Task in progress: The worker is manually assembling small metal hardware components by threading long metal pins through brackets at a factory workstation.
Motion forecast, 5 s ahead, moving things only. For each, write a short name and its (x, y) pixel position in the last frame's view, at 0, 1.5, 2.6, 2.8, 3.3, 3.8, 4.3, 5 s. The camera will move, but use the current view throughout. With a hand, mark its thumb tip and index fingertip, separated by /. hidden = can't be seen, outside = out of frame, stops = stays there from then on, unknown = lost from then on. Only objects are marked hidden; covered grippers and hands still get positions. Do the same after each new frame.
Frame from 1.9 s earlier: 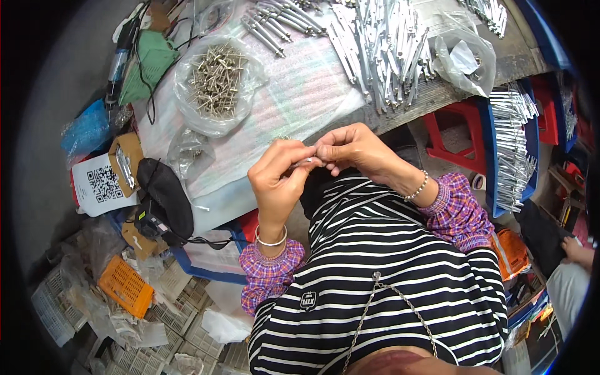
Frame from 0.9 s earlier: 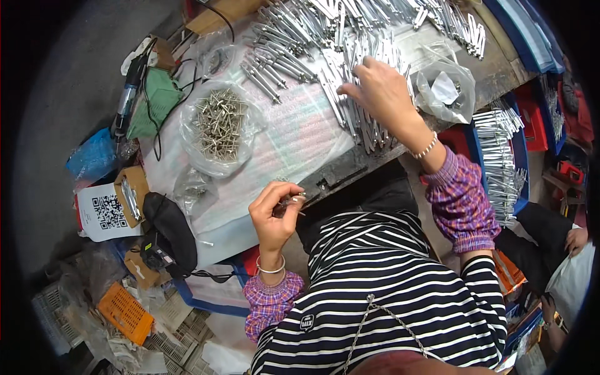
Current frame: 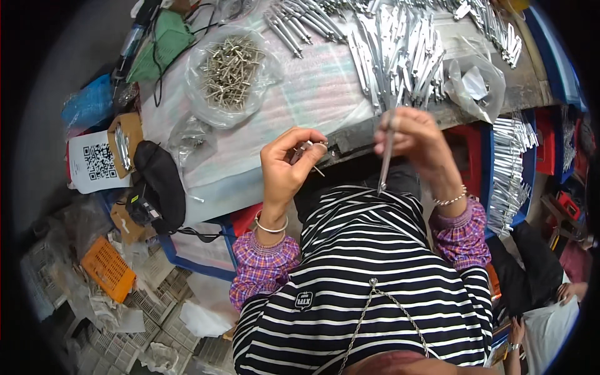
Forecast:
flat silver compass leg: (387, 155) (362, 178) (359, 196) (359, 198) (358, 206) (355, 201) (358, 198) (367, 184)
threaded metal pin with thumbwheel: (317, 150) (354, 168) (350, 189) (351, 191) (351, 199) (348, 195) (351, 191) (353, 176)
left hand: (320, 148)/(319, 142) (342, 170)/(346, 165) (350, 193)/(350, 177) (350, 196)/(349, 179) (349, 209)/(349, 190) (347, 198)/(348, 182) (345, 192)/(344, 177) (349, 178)/(351, 173)
right hand: (392, 117)/(383, 125) (364, 165)/(352, 166) (356, 188)/(352, 188) (355, 190)/(351, 190) (355, 198)/(351, 199) (353, 196)/(346, 193) (355, 195)/(346, 190) (367, 177)/(357, 169)

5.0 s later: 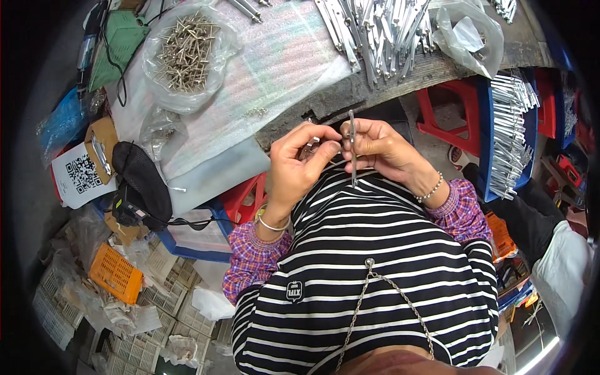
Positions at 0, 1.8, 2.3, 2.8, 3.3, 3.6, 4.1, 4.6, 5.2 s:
flat silver compass leg: (353, 150) (352, 150) (345, 151) (354, 150) (358, 145) (358, 142) (355, 143) (367, 122) (370, 121)
flat silver compass leg: (307, 148) (312, 145) (307, 143) (325, 137) (331, 143) (333, 143) (339, 142) hidden hidden
threaded metal pin with thumbwheel: (337, 142) (342, 139) (336, 142) (344, 138) (345, 141) (345, 140) (351, 139) (359, 121) (360, 120)
left hand: (332, 146)/(333, 139) (337, 140)/(334, 134) (333, 140)/(325, 132) (342, 138)/(344, 130) (338, 146)/(338, 132) (336, 146)/(340, 132) (339, 141)/(341, 131) (347, 134)/(344, 116) (346, 131)/(343, 119)
right hand: (352, 142)/(340, 134) (351, 143)/(343, 135) (345, 146)/(333, 139) (354, 143)/(343, 136) (360, 138)/(348, 131) (358, 136)/(348, 131) (356, 139)/(350, 131) (365, 126)/(358, 118) (368, 122)/(360, 113)

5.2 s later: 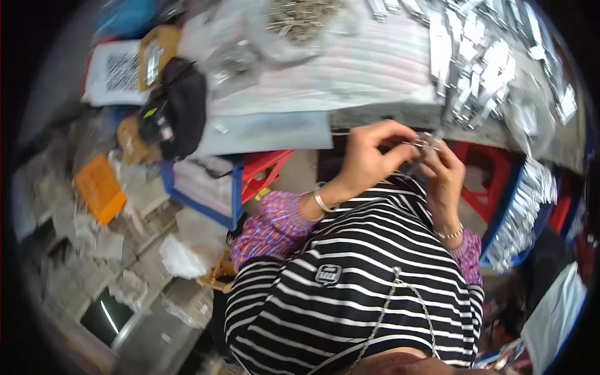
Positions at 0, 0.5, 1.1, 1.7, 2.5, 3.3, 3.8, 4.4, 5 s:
flat silver compass leg: (427, 150) (418, 161) (420, 159) (417, 152) (415, 155) (414, 153) (412, 152) (411, 152) (414, 147)
threaded metal pin with thumbwheel: (422, 145) (418, 149) (416, 153) (411, 144) (411, 146) (411, 145) (408, 145) (408, 145) (413, 139)
right hand: (426, 150)/(421, 140) (422, 154)/(416, 141) (416, 157)/(417, 144) (414, 151)/(413, 138) (413, 155)/(415, 143) (413, 153)/(414, 143) (410, 153)/(412, 144) (407, 155)/(412, 147) (414, 147)/(416, 139)

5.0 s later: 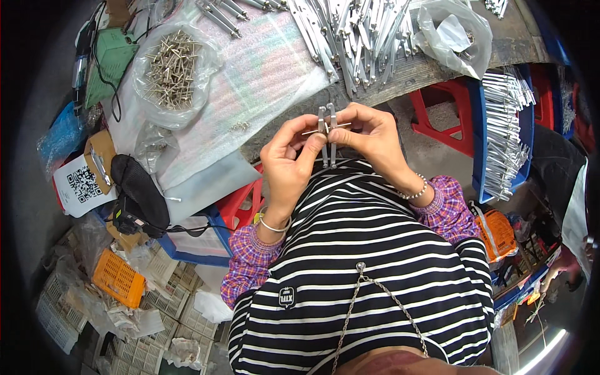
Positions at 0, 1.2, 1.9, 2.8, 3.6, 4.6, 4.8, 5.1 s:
flat silver compass leg: (333, 136) (345, 148) (346, 171) (354, 151) (344, 135) (338, 127) stops
flat silver compass leg: (322, 137) (333, 167) (318, 152) (351, 175) (333, 138) (325, 128) stops
threaded metal pin with thumbwheel: (327, 128) (335, 144) (337, 168) (345, 146) (337, 131) (331, 123) stops
left hand: (322, 136)/(316, 120) (339, 156)/(310, 95) (298, 125)/(293, 96) (345, 159)/(315, 84) (333, 140)/(330, 123) (327, 132)/(321, 112) (326, 132)/(320, 112) (322, 127)/(318, 110)
right hand: (331, 136)/(332, 126) (341, 151)/(340, 136) (343, 169)/(336, 158) (351, 155)/(349, 138) (344, 142)/(341, 121) (337, 147)/(331, 136) (336, 148)/(328, 137) (334, 151)/(328, 146)

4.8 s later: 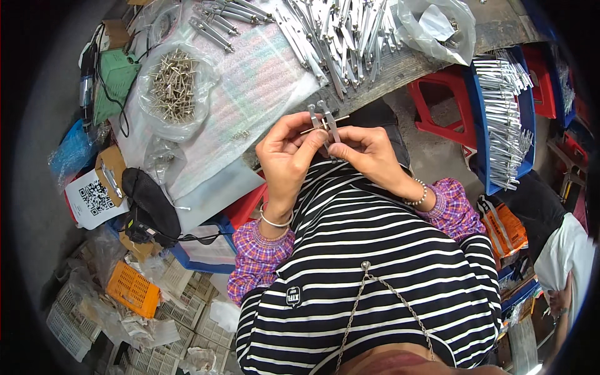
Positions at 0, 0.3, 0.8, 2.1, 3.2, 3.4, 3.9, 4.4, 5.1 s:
flat silver compass leg: (333, 128) (332, 130) (329, 134) (331, 135) (327, 138) (325, 136) (325, 140) (330, 137) hidden
left hand: (320, 134)/(313, 115) (316, 130)/(311, 114) (325, 133)/(321, 132) (325, 130)/(322, 123) (328, 134)/(319, 131) (317, 127)/(314, 131) (322, 130)/(321, 133) (324, 131)/(317, 126) (315, 123)/(314, 113)
right hand: (332, 150)/(325, 140) (331, 153)/(325, 148) (332, 155)/(326, 153) (330, 156)/(322, 151) (332, 156)/(325, 153) (330, 155)/(324, 153) (330, 158)/(324, 157) (333, 153)/(329, 154) (505, 47)/(498, 33)

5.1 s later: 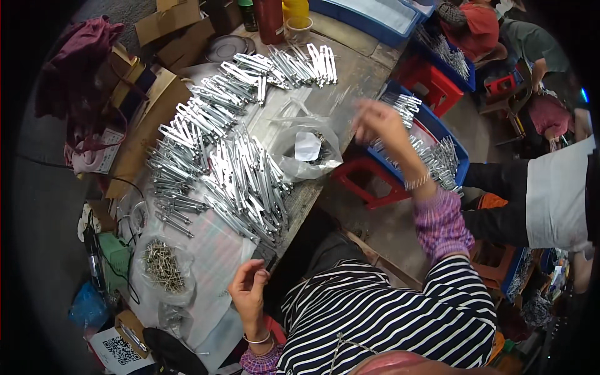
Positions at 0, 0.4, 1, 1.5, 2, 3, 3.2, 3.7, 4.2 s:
left hand: (262, 269)/(260, 262) (268, 267)/(267, 259) (153, 296)/(149, 292) (137, 327)/(130, 322) (135, 324)/(130, 322) (137, 326)/(128, 323) (135, 327)/(130, 324) (125, 327)/(121, 325) (127, 337)/(121, 329)
right hand: (361, 115)/(353, 107) (355, 60)/(360, 60) (373, 54)/(370, 50) (332, 108)/(329, 96) (300, 170)/(293, 159) (287, 234)/(281, 231) (279, 264)/(274, 266) (278, 273)/(271, 273) (281, 282)/(273, 282)

